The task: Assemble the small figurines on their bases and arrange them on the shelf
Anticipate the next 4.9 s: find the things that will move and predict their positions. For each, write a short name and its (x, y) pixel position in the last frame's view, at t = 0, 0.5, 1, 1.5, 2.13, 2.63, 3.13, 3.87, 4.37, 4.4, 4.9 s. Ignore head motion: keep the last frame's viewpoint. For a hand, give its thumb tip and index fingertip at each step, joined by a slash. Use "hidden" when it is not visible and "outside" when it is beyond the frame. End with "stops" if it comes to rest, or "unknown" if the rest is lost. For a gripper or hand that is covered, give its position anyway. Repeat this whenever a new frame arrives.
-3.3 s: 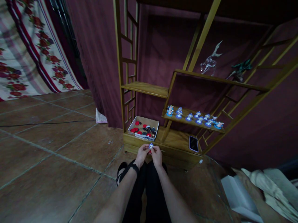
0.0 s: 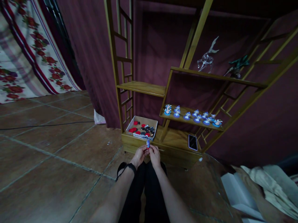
left hand: (149, 147)/(149, 147) (150, 148)/(147, 144) (152, 152)/(151, 145) stops

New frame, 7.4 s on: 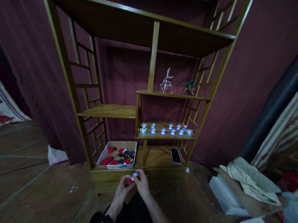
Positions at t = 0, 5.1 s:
small white and blue figurine with red base: (134, 177) (163, 126)
right hand: (135, 177)/(135, 172) (179, 127)/(177, 125)

